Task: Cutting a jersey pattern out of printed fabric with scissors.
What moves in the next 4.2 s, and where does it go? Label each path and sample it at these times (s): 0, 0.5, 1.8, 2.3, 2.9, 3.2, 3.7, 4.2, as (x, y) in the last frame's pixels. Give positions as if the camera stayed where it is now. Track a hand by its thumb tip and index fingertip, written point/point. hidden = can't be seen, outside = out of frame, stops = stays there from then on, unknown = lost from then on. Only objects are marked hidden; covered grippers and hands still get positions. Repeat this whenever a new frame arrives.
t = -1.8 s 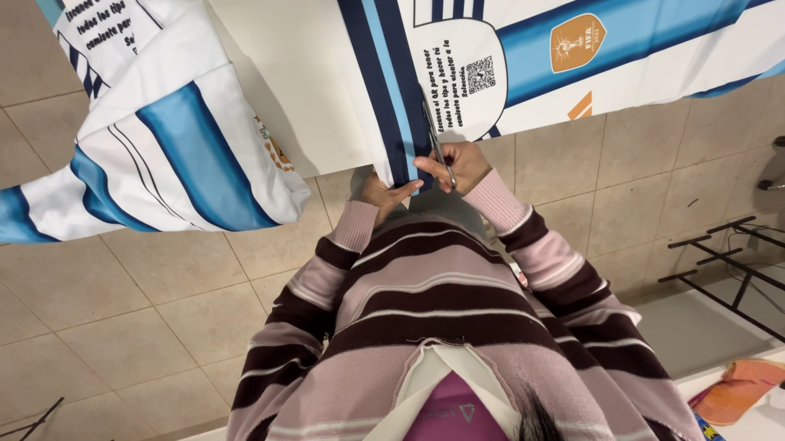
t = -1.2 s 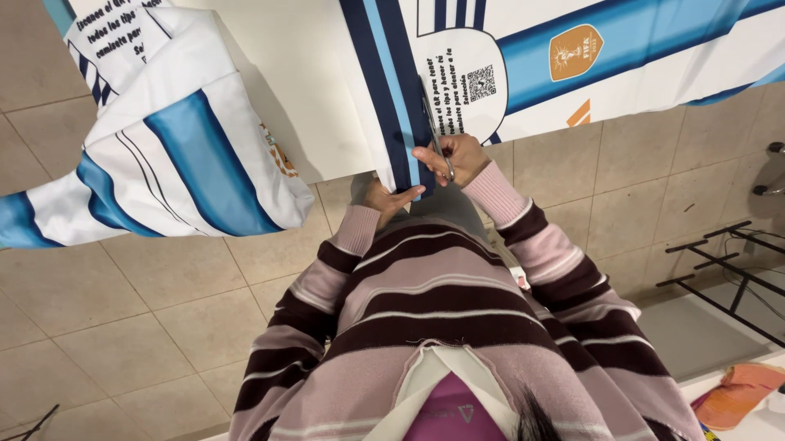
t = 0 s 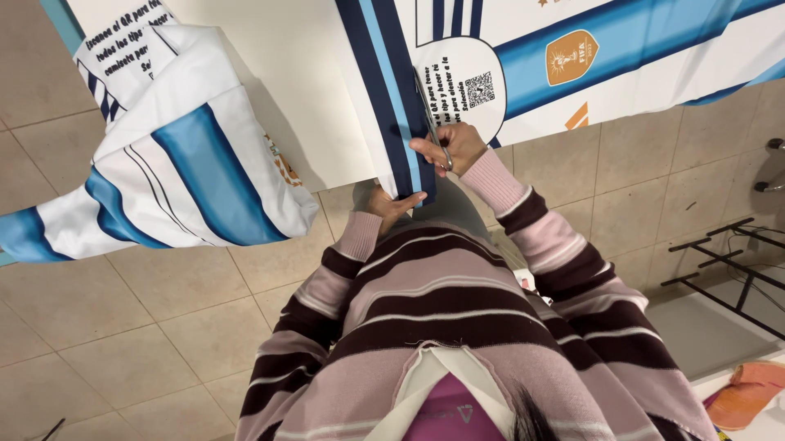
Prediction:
metal scissors: (433, 126) (433, 121) (446, 148) (443, 145) (440, 132) (441, 129) (438, 112) (433, 100)
navy and light blue fabric strip: (391, 94) (393, 93) (398, 91) (385, 75) (384, 67) stops
left hand: (422, 199)/(414, 187) (423, 198)/(417, 184) (393, 170)/(366, 71) (385, 163)/(357, 62) stops
right hand: (413, 145)/(434, 160) (412, 139)/(435, 154) (429, 160)/(435, 165) (424, 165)/(435, 170) (422, 154)/(434, 162) (421, 152)/(435, 161) (417, 137)/(431, 146) (412, 120)/(425, 132)

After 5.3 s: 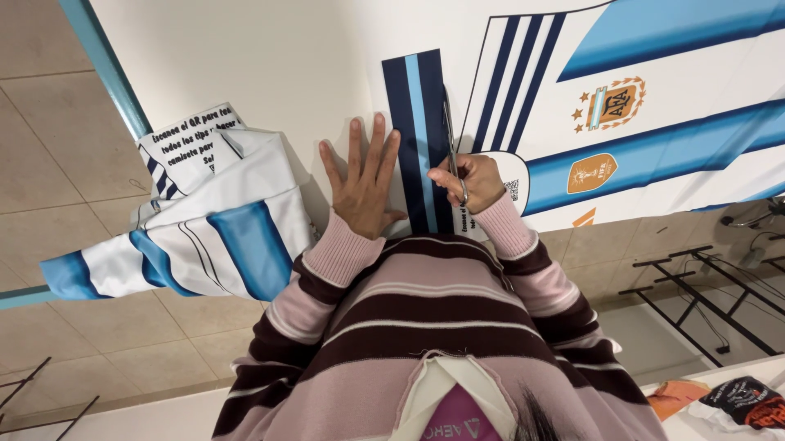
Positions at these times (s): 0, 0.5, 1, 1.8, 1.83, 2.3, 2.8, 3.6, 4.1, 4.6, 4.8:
metal scissors: (453, 153) (450, 139) (448, 128) (454, 118) (454, 118) (466, 113) (518, 112) (516, 55) (517, 47) stops
navy and light blue fabric strip: (421, 143) (421, 144) (418, 147) (424, 154) (424, 154) (442, 132) stops
left hand: (405, 218)/(393, 130) (403, 218)/(394, 133) (403, 219)/(394, 135) (406, 225)/(399, 141) (405, 226)/(399, 142) (420, 229)/(422, 156) (588, 286)/(585, 279) (649, 252)/(651, 247) (663, 241)/(679, 243) (672, 238)/(686, 237) (669, 238)/(686, 233)
right hand: (430, 171)/(442, 183) (426, 157)/(437, 171) (425, 151)/(438, 169) (429, 139)/(444, 158) (428, 138)/(444, 156) (453, 139)/(459, 153) (522, 152)/(536, 140) (534, 97)/(540, 74) (534, 88)/(539, 62) (533, 84)/(538, 54) (536, 84)/(542, 54)

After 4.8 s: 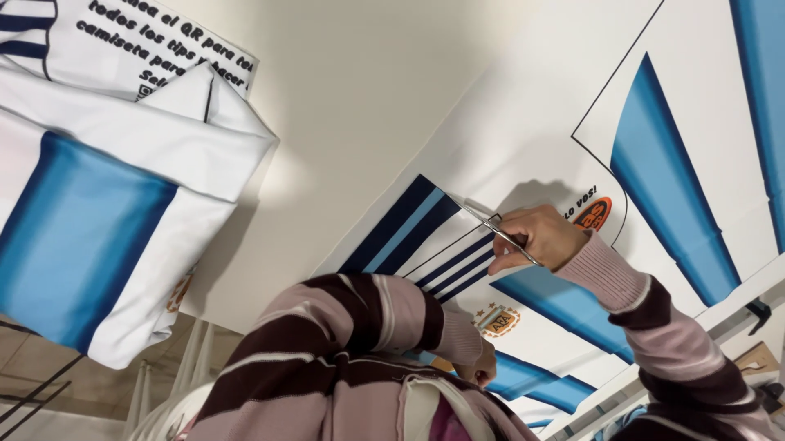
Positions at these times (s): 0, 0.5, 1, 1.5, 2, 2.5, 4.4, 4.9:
metal scissors: (494, 228) (487, 227) (488, 222) (479, 218) (470, 211) (459, 207) (477, 322) (387, 323)
large printed jersey fabric sheet: (604, 220) (604, 220) (604, 220) (604, 220) (604, 220) (604, 220) (604, 220) (525, 324)
right hand: (492, 272)/(504, 251) (483, 272)/(489, 246) (483, 269)/(495, 246) (474, 265)/(485, 243) (470, 259)/(485, 238) (459, 255)/(481, 235) (442, 328)/(472, 322) (390, 316)/(392, 318)

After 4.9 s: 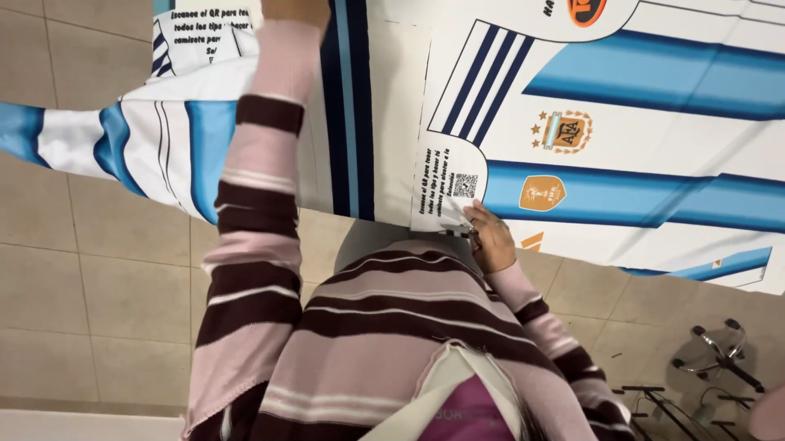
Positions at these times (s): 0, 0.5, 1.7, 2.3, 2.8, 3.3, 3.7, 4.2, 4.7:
metal scissors: (473, 233) (662, 135) (416, 223) (427, 251) (472, 260) (445, 247) stops
navy and light blue fabric strip: hidden (332, 105) (350, 79) (368, 105) (384, 130) (401, 120) (421, 149) (416, 149) (415, 153)
large printed jersey fabric sheet: (607, 135) (622, 134) (632, 167) stops
right hand: (475, 227)/(472, 223) (649, 142)/(640, 136) (443, 223)/(426, 215) (444, 253)/(436, 241) (459, 280)/(466, 266) (440, 271)/(445, 265) (435, 271)/(444, 271) stops

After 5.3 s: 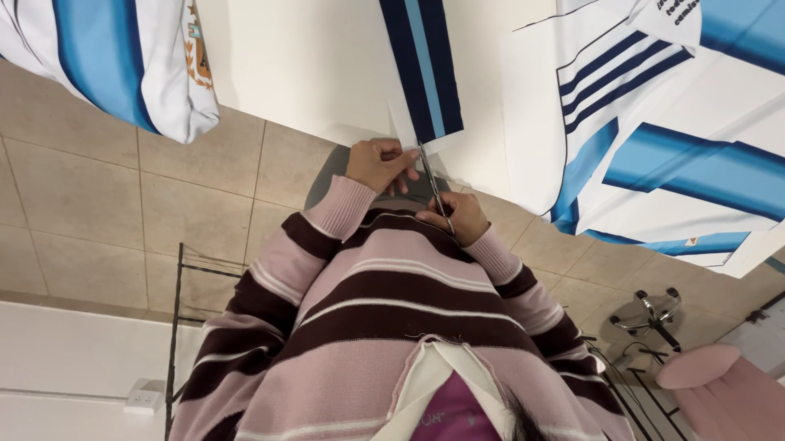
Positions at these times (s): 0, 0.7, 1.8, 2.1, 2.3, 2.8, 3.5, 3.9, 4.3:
metal scissors: (434, 189) (434, 183) (434, 174) (431, 170) (429, 163) (427, 155) (424, 145) stops
navy and light blue fabric strip: (422, 64) (422, 61) (425, 53) (424, 52) (425, 48) (427, 45) stops
right hand: (418, 218)/(435, 217) (420, 211)/(432, 214) (417, 198)/(429, 205) (416, 193)/(429, 200) (414, 186)/(425, 194) (410, 178)/(421, 191) (407, 169)/(414, 179) (408, 168)/(416, 182) (406, 162)/(419, 178)

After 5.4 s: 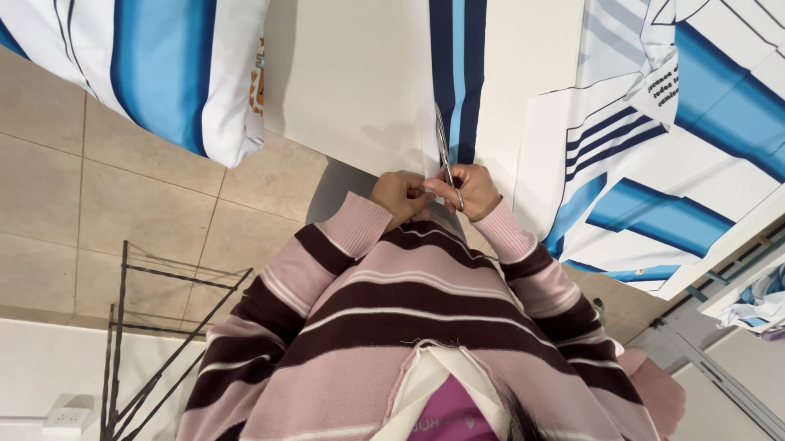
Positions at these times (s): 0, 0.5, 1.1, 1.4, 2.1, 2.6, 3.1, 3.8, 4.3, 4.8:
metal scissors: (445, 159) (445, 153) (444, 143) (445, 142) (448, 132) (449, 128) (485, 193) (456, 200) (452, 173) (454, 174)
navy and light blue fabric strip: (459, 78) (458, 76) (459, 72) (459, 70) (462, 67) (461, 64) (467, 73) (458, 99) (463, 83) (463, 79)
left hand: (431, 195)/(432, 199) (431, 198)/(425, 206) (434, 200)/(426, 208) (433, 201)/(427, 208) (436, 201)/(427, 210) (436, 202)/(432, 209) (395, 154)/(388, 125) (413, 158)/(411, 152) (430, 175)/(431, 175) (429, 172)/(428, 174)
right hand: (428, 183)/(436, 192) (426, 176)/(436, 187) (425, 166)/(435, 179) (424, 167)/(436, 179) (427, 157)/(441, 170) (429, 152)/(441, 163) (460, 215)/(470, 192) (447, 222)/(446, 217) (437, 194)/(441, 196) (435, 196)/(444, 202)

